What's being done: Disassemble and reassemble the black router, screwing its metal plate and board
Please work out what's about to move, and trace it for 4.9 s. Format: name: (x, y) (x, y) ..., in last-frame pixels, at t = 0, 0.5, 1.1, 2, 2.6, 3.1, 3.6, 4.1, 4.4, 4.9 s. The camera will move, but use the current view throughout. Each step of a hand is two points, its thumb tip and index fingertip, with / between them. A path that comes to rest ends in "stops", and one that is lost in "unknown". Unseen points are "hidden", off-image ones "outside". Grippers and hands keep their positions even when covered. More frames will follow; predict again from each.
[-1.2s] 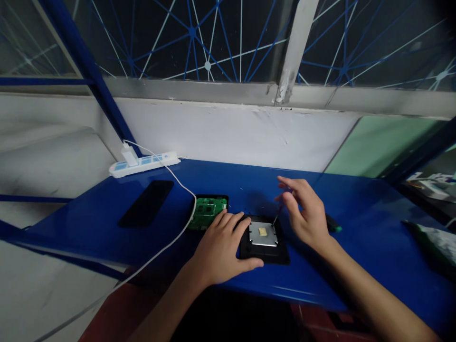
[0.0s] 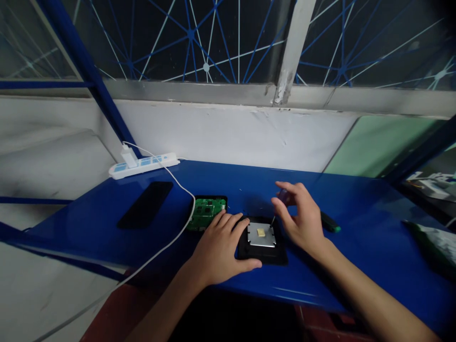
small screwdriver with red and clear handle: (278, 208) (268, 200) (262, 202) (295, 216) (296, 224) stops
left hand: (260, 266)/(250, 223) (263, 268)/(251, 222) (264, 269)/(251, 221) (260, 262)/(250, 221) (259, 257)/(250, 220) (259, 256)/(250, 219) (258, 255)/(249, 219) (259, 256)/(250, 220) (264, 265)/(267, 242) (271, 269)/(277, 249)
right hand: (276, 199)/(274, 184) (274, 198)/(278, 186) (267, 202)/(271, 192) (306, 201)/(308, 193) (311, 209)/(310, 201) (309, 209)/(309, 201) stops

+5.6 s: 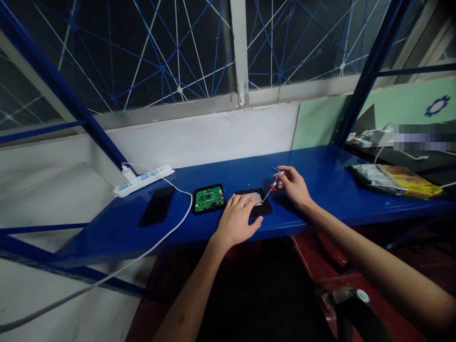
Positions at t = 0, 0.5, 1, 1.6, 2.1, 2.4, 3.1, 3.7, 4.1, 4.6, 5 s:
left hand: (261, 217)/(260, 204) (259, 213)/(258, 202) (253, 203)/(251, 202) (249, 200)/(252, 201) (247, 203)/(250, 204) (247, 203)/(251, 203) (247, 202)/(251, 202) (248, 201)/(250, 198) (247, 203)/(253, 199) (248, 204)/(254, 199) (250, 202)/(252, 192)

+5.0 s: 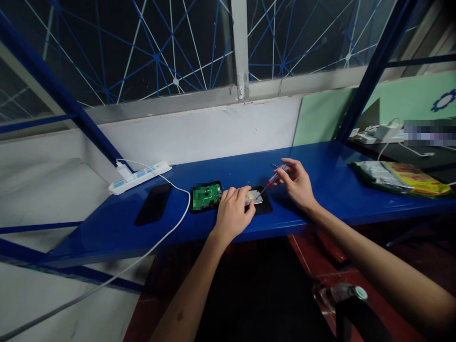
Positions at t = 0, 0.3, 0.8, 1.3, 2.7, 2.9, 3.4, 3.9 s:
left hand: (249, 201)/(252, 190) (240, 202)/(241, 197) (242, 204)/(239, 197) (244, 205)/(241, 199) (255, 214)/(243, 198) stops
right hand: (278, 169)/(281, 162) (283, 169)/(285, 159) (280, 171)/(283, 161) (277, 173)/(277, 159) (261, 174)/(260, 160) (264, 172)/(260, 157) (269, 171)/(262, 157) (264, 173)/(263, 160)

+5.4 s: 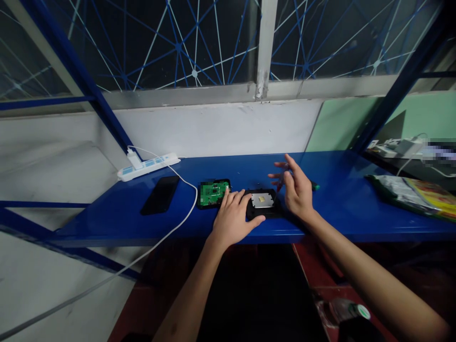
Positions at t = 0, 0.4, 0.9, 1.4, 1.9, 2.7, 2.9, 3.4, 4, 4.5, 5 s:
small screwdriver with red and clear handle: (281, 185) (282, 186) (282, 186) (281, 185) (281, 185) (281, 186) (281, 185) (279, 184) (258, 172) (254, 172) (261, 173)
right hand: (285, 174)/(284, 155) (274, 178)/(279, 164) (281, 176)/(281, 158) (284, 175)/(283, 157) (286, 174)/(280, 160) (280, 176)/(283, 157) (275, 178)/(280, 164) (271, 177)/(278, 164) (261, 161)/(263, 151) (252, 166)/(255, 156) (265, 161)/(269, 152)

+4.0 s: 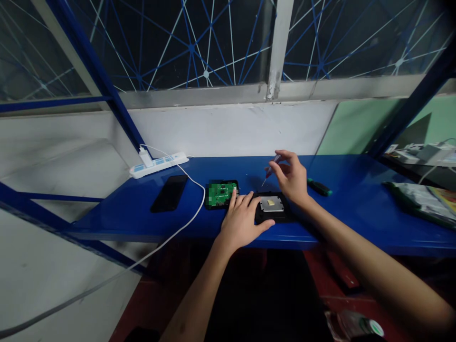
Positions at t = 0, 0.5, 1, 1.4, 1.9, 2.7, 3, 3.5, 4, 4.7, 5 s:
left hand: (274, 221)/(263, 200) (274, 222)/(262, 201) (272, 220)/(261, 203) (269, 214)/(259, 203) stops
right hand: (272, 163)/(275, 153) (263, 167)/(265, 157) (277, 163)/(280, 154) (276, 163)/(277, 158) (272, 167)/(274, 163) stops

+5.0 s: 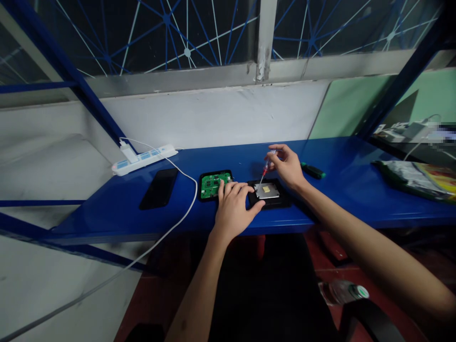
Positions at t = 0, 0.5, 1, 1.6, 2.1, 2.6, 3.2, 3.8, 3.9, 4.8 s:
left hand: (262, 201)/(255, 194) (262, 201)/(257, 194) (263, 201)/(257, 192) (262, 202)/(257, 193) (262, 202)/(257, 193) (264, 204)/(257, 192) (268, 207)/(255, 191) stops
right hand: (267, 153)/(269, 149) (267, 153)/(268, 149) (268, 152)/(269, 148) (267, 152)/(269, 146) (266, 159)/(265, 146) (263, 163)/(257, 146) (259, 164)/(254, 150) (262, 162)/(255, 148) (263, 162)/(256, 146) (261, 162)/(259, 141)

